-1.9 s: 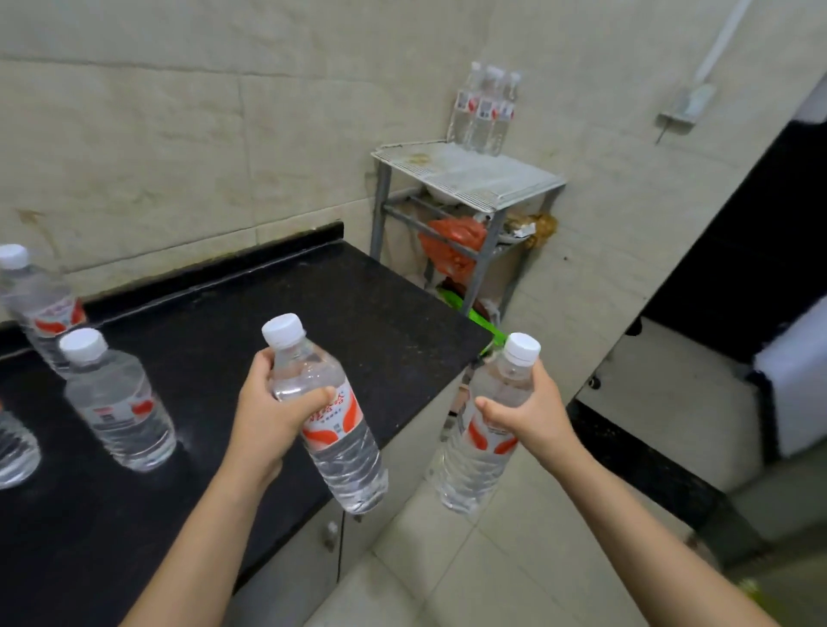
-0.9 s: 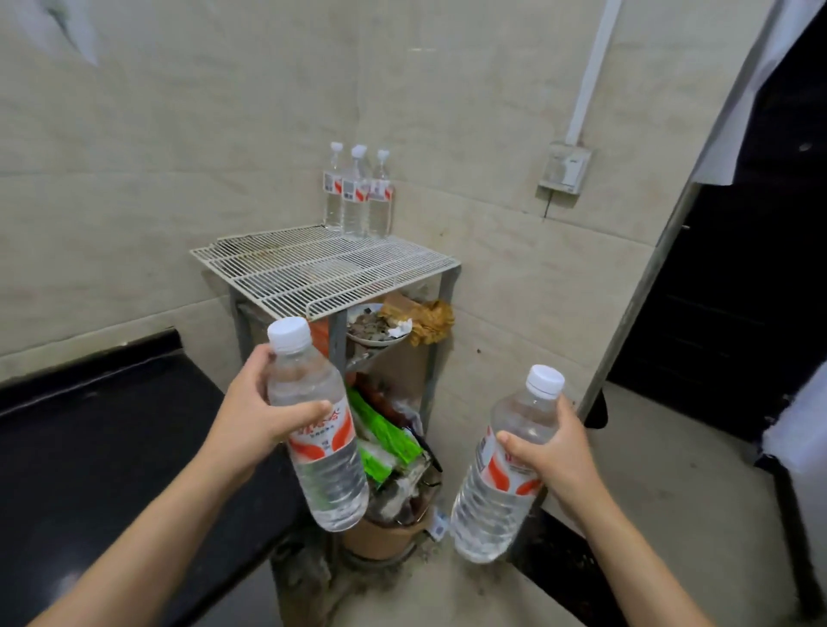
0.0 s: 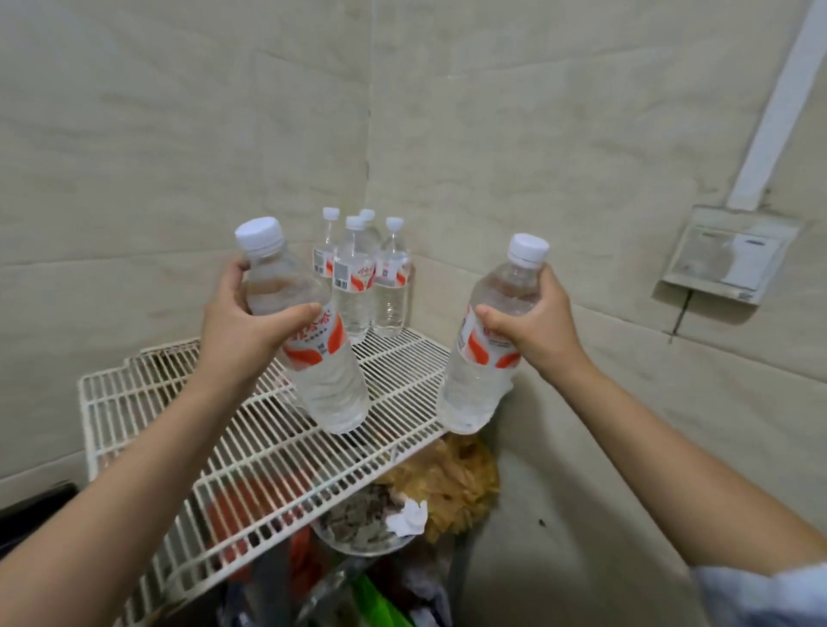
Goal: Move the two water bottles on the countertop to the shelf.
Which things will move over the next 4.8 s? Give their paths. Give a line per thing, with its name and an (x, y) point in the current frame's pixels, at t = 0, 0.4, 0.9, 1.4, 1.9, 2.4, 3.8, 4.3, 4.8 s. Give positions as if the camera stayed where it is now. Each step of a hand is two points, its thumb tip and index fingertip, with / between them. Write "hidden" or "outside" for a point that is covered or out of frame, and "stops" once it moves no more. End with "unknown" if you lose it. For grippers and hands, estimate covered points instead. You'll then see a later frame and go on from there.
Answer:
clear water bottle with red label: (306, 330) (346, 299) (393, 288) (398, 288) (403, 292) (401, 294) hidden hidden hidden
clear water bottle with red label: (491, 336) (437, 287) (419, 293) (435, 287) (439, 288) (439, 290) hidden hidden hidden
left hand: (319, 310)/(282, 256) (343, 280)/(315, 243) (391, 275)/(365, 243) (397, 277)/(375, 249) (396, 290)/(361, 257) (219, 379)/(194, 362) unknown
right hand: (469, 315)/(501, 275) (419, 270)/(431, 246) (402, 272)/(399, 257) (427, 269)/(419, 248) (442, 286)/(442, 280) (317, 380)/(307, 375) unknown

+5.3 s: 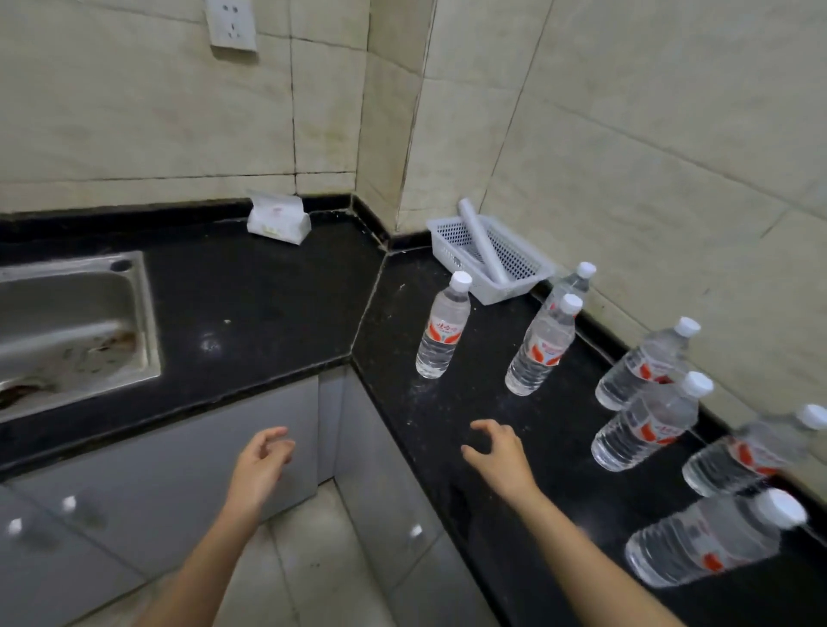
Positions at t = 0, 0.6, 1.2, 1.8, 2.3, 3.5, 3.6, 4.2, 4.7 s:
clear water bottle with red label: (443, 326) (443, 326) (448, 322) (438, 314) (432, 383) outside hidden hidden hidden
clear water bottle with red label: (543, 345) (543, 346) (543, 347) (520, 378) (469, 558) hidden hidden hidden hidden
left hand: (290, 441)/(292, 430) (423, 347)/(402, 303) (469, 328)/(457, 289) (454, 311)/(453, 280) (447, 394)/(468, 353) unknown
right hand: (462, 451)/(470, 428) (527, 319)/(565, 308) (533, 328)/(561, 313) (506, 353)/(538, 347) (493, 518)/(526, 540) unknown

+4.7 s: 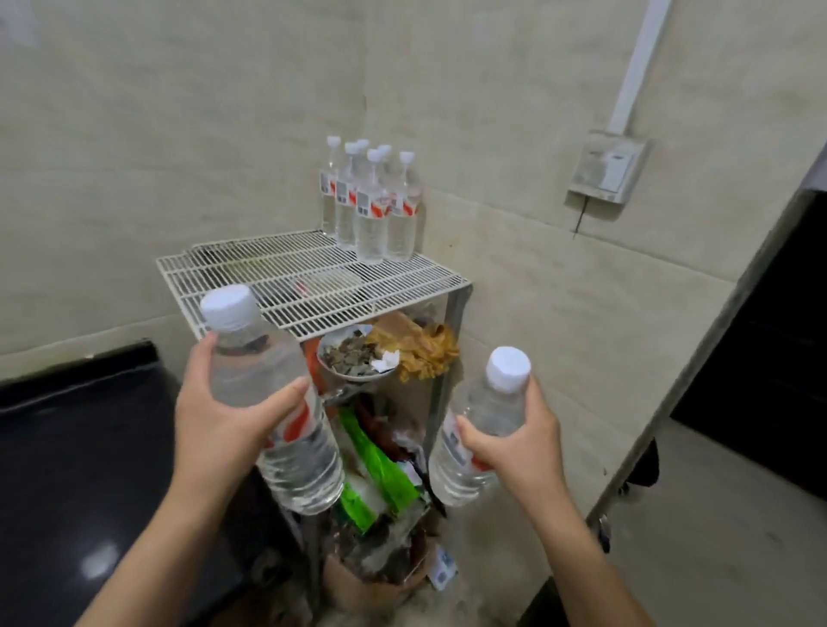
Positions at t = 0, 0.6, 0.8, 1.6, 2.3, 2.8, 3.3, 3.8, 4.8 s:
clear water bottle with red label: (274, 403) (231, 190) (219, 192) (273, 195) stops
clear water bottle with red label: (477, 427) (336, 206) (314, 200) (303, 199) (310, 193) stops
left hand: (323, 386)/(247, 325) (253, 164)/(210, 145) (237, 165)/(196, 152) (292, 174)/(258, 155) (255, 231)/(211, 209) (86, 421)/outside unknown
right hand: (445, 420)/(482, 381) (310, 172)/(323, 148) (290, 167)/(303, 152) (293, 144)/(318, 136) (315, 244)/(313, 242) (208, 339)/(188, 324) outside unknown

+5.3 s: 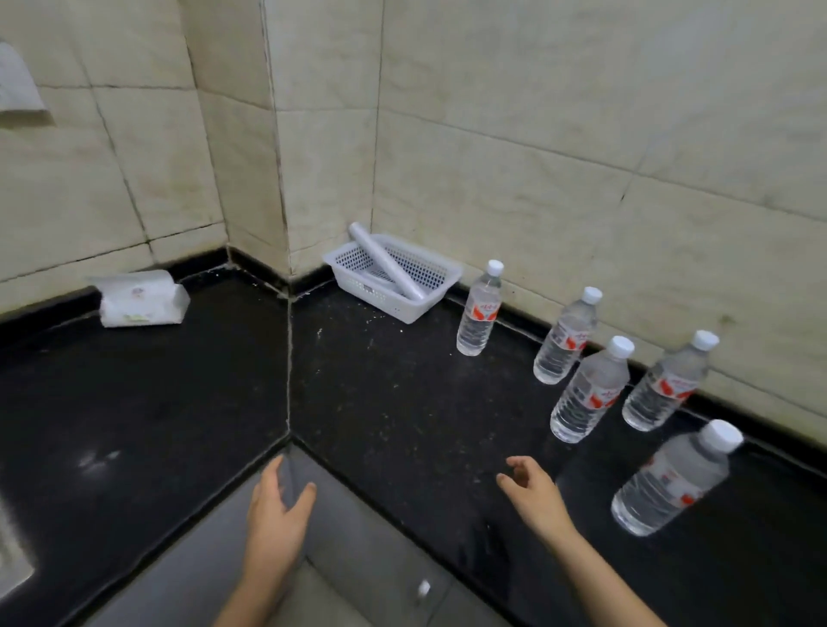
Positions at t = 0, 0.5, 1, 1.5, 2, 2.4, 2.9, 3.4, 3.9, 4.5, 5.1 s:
clear water bottle with red label: (479, 309) (479, 309) (479, 309) (482, 310) (476, 325) (461, 365) (646, 624) outside outside hidden hidden
clear water bottle with red label: (591, 390) (591, 390) (588, 384) (584, 394) (576, 403) (558, 494) outside hidden hidden hidden hidden
left hand: (310, 487)/(282, 457) (354, 448)/(340, 423) (394, 360)/(386, 339) (498, 303)/(484, 272) (487, 321)/(492, 297) (471, 360)/(489, 336) outside/(719, 612) outside unknown
right hand: (496, 478)/(503, 465) (565, 425)/(589, 420) (578, 366)/(601, 355) (574, 362)/(610, 365) (568, 366)/(606, 373) (571, 439)/(598, 450) outside unknown

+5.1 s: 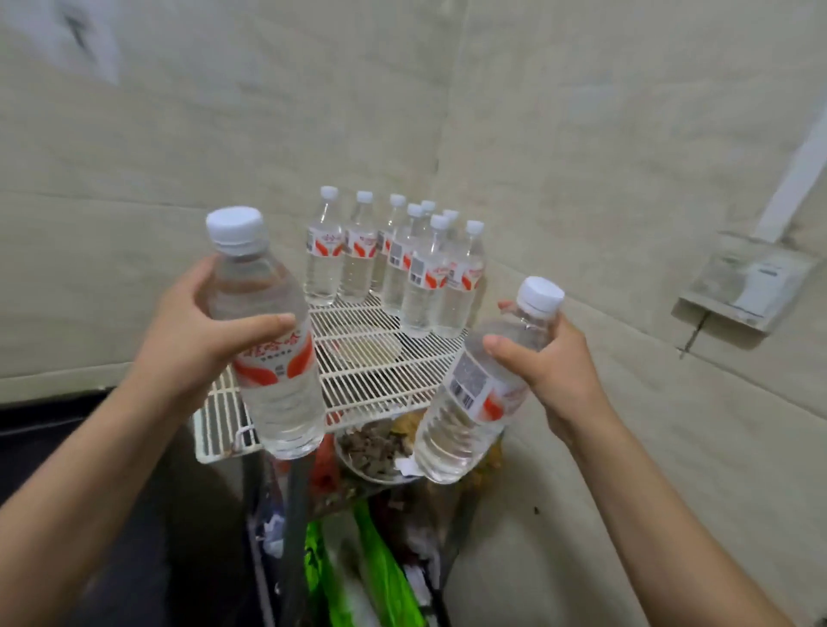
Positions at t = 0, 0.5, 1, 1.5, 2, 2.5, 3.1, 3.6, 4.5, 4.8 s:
clear water bottle with red label: (269, 336) (278, 265) (312, 262) (336, 263) stops
clear water bottle with red label: (485, 383) (365, 262) (369, 263) stops
left hand: (295, 336)/(275, 269) (301, 241)/(275, 211) (336, 243)/(312, 217) (361, 243)/(339, 214) (304, 297)/(267, 274) outside unknown
right hand: (473, 351)/(497, 310) (353, 220)/(368, 212) (354, 230)/(360, 222) (384, 273)/(397, 247) (381, 325)/(382, 301) (170, 448)/(162, 390) unknown

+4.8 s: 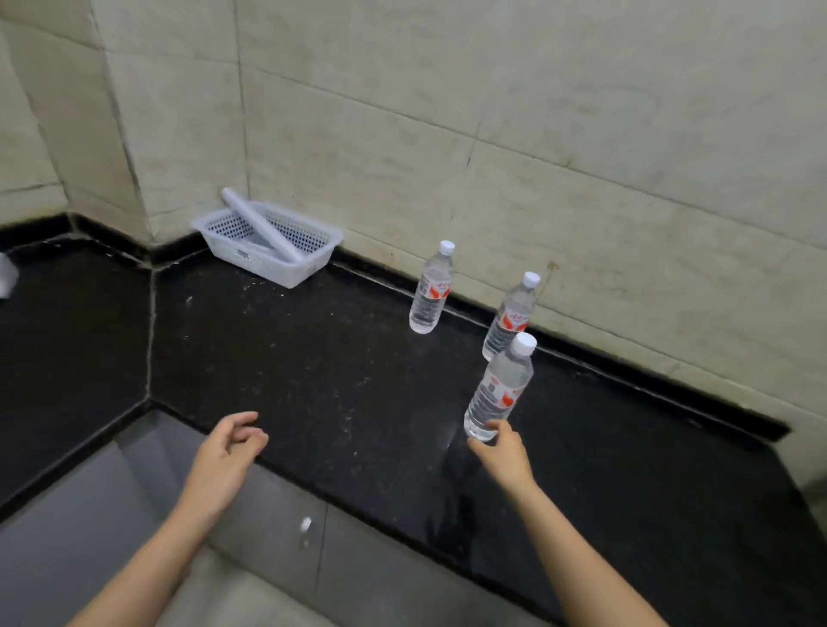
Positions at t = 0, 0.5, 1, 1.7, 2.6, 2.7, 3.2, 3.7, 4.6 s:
clear water bottle with red label: (432, 287) (432, 287) (432, 287) (433, 287) (406, 321) (400, 323) (466, 428) outside outside
clear water bottle with red label: (499, 387) (500, 388) (495, 378) (494, 379) (485, 398) (481, 405) (599, 602) outside hidden
left hand: (262, 433)/(261, 412) (336, 382)/(340, 367) (369, 359)/(371, 351) (448, 284)/(439, 257) (406, 324)/(417, 291) (397, 322)/(413, 298) (486, 405)/(499, 391) outside outside
right hand: (467, 442)/(482, 427) (482, 391)/(528, 374) (482, 346)/(517, 339) (480, 349)/(518, 345) (466, 367)/(511, 370) (461, 375)/(505, 376) (575, 559)/(658, 571) outside unknown

